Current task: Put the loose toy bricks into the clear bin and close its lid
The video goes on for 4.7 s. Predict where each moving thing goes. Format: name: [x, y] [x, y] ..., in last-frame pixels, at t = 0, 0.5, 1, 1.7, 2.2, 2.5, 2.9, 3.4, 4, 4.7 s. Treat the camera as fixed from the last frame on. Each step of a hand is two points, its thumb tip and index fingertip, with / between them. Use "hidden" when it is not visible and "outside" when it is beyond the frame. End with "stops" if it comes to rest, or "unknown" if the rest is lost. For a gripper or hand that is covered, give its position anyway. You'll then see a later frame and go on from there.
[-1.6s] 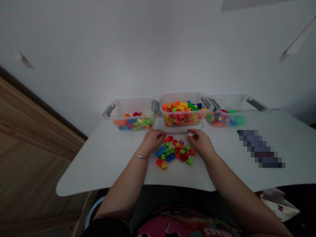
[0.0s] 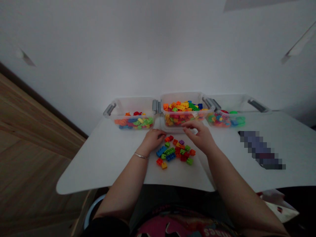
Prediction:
small purple brick: [182, 142] [182, 142] [185, 138] [193, 124] [202, 105] [202, 108] hidden hidden hidden hidden
small red brick: [171, 138] [171, 138] [171, 138] [171, 138] [171, 138] [171, 138] [171, 138] [171, 137] [176, 136] [199, 102]
right hand: [185, 129]/[182, 127] [182, 143]/[180, 142] [184, 138]/[184, 134] [192, 127]/[192, 121] [202, 107]/[201, 103] [202, 107]/[199, 109] [195, 115]/[194, 112] [171, 139]/[170, 136] [174, 137]/[173, 135] [199, 105]/[199, 100]

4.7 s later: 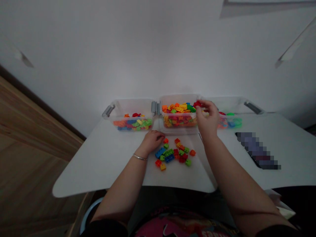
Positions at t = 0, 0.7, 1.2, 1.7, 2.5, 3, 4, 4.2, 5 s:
small orange brick: [166, 141] [166, 141] [166, 141] [168, 139] [187, 114] [196, 107] hidden hidden hidden
pile of colorful toy bricks: [175, 154] [175, 154] [175, 154] [175, 154] [175, 154] [175, 154] [176, 153] [179, 146] [181, 142]
long light blue brick: [160, 153] [160, 153] [160, 153] [160, 153] [160, 153] [160, 153] [160, 153] [162, 145] [166, 137]
small red-orange brick: [158, 163] [158, 163] [158, 163] [158, 163] [158, 163] [158, 163] [159, 161] [158, 161] [163, 152]
left hand: [163, 138]/[165, 138] [163, 138]/[165, 138] [161, 137]/[164, 135] [160, 138]/[163, 136] [159, 137]/[162, 131] [160, 137]/[162, 131] [157, 132]/[160, 131] stops
right hand: [197, 107]/[197, 102] [190, 108]/[189, 105] [177, 129]/[174, 127] [171, 141]/[166, 139] [187, 118]/[187, 112] [195, 108]/[196, 107] [160, 157]/[157, 150] [164, 147]/[161, 143] [165, 149]/[161, 149]

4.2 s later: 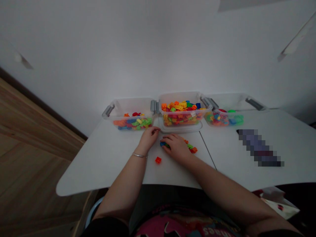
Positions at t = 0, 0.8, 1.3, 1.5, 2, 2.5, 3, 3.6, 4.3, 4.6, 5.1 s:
pile of colorful toy bricks: [179, 145] [180, 140] [176, 140] [176, 140] [178, 140] [181, 139] stops
long light blue brick: [162, 144] [166, 136] [166, 137] [166, 136] [165, 135] [167, 132] [166, 111] [168, 100] stops
small red-orange brick: [159, 160] [163, 151] [166, 146] stops
left hand: [157, 131]/[160, 130] [157, 131]/[161, 131] [163, 135]/[166, 133] [165, 139]/[167, 134] [164, 139]/[163, 135] [164, 136]/[164, 131] [161, 115]/[159, 113] [166, 102]/[166, 100] [170, 124]/[171, 123] [166, 146]/[168, 145] [164, 145]/[165, 143]
right hand: [164, 146]/[161, 142] [165, 148]/[161, 148] [182, 149]/[181, 136] [181, 143]/[180, 134] [186, 141]/[185, 134] stops

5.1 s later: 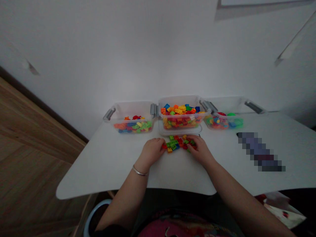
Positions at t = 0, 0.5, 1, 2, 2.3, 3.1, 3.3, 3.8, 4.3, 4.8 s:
small red-orange brick: [164, 147] [167, 125] [164, 107] hidden hidden hidden hidden hidden hidden hidden
small lime green brick: hidden hidden hidden hidden [171, 145] [165, 132] [161, 122] [168, 107] hidden hidden
left hand: [164, 148]/[164, 146] [166, 128]/[167, 122] [166, 108]/[165, 106] [175, 149]/[177, 144] [173, 149]/[174, 144] [166, 135]/[167, 128] [163, 126]/[161, 119] [170, 109]/[169, 104] [169, 109]/[168, 102] [172, 138]/[175, 137]

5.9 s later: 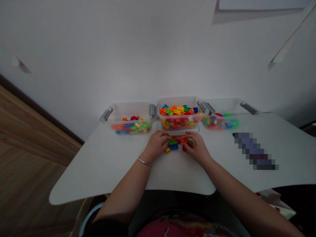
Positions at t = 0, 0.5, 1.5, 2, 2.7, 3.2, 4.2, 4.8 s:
small light orange brick: [185, 140] [194, 107] hidden hidden hidden hidden hidden hidden
long blue brick: [174, 147] [174, 147] [174, 147] [175, 148] [203, 107] [199, 107] [198, 112] [198, 112]
right hand: [184, 142]/[185, 138] [192, 109]/[193, 107] [180, 146]/[176, 141] [178, 150]/[176, 145] [203, 111]/[205, 104] [196, 108]/[196, 105] [178, 145]/[174, 139] [177, 146]/[175, 142]

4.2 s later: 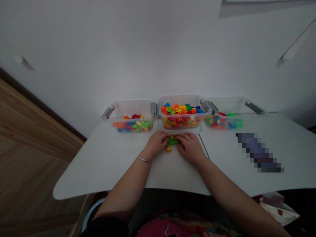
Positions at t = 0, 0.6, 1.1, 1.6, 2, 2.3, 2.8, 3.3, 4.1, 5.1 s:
long lime green brick: [174, 142] [175, 144] [190, 121] [192, 103] [193, 106] stops
small red-orange brick: hidden hidden [175, 138] [175, 138] [175, 138] [175, 138] [176, 137] [176, 138] [201, 109] hidden
right hand: [179, 145]/[175, 138] [179, 145]/[177, 141] [191, 123]/[192, 119] [192, 105]/[195, 103] [194, 103]/[194, 101] [183, 126]/[181, 124] [177, 142]/[174, 137] [176, 140]/[175, 139] [199, 113]/[199, 106] [185, 123]/[181, 118]

